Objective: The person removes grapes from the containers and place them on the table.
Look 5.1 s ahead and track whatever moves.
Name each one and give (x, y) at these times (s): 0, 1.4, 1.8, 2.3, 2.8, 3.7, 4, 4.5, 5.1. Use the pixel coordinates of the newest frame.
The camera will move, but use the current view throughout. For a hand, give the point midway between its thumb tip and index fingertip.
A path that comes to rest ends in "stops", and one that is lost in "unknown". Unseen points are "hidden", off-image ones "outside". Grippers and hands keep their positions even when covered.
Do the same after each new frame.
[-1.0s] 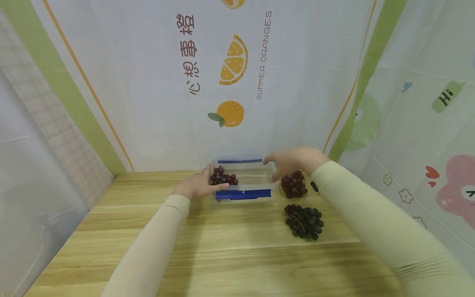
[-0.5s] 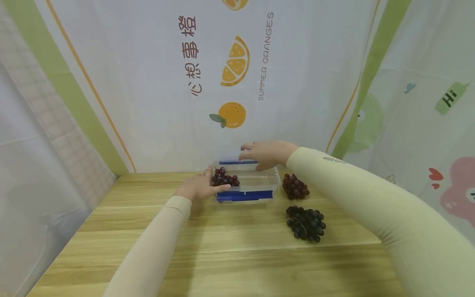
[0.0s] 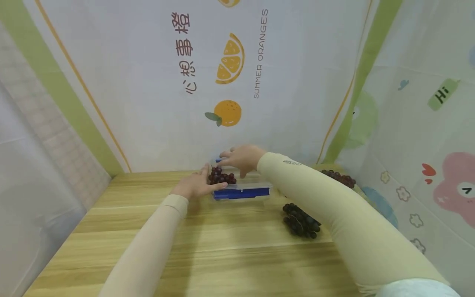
bunch of red grapes with a leaf: (221, 177) (222, 177) (227, 176) (239, 179) (243, 179) (244, 169) (243, 158) (253, 149) (271, 151)
right hand: (226, 174) (222, 180) (227, 181) (232, 177) (236, 174) (237, 169) (235, 158) (244, 147) (268, 154)

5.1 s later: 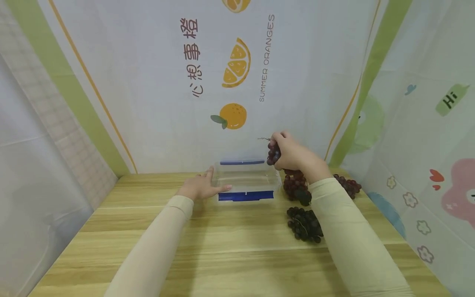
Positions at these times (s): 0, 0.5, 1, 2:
bunch of red grapes with a leaf: (276, 154) (309, 161) (339, 182) hidden
right hand: (272, 157) (301, 162) (330, 178) unknown

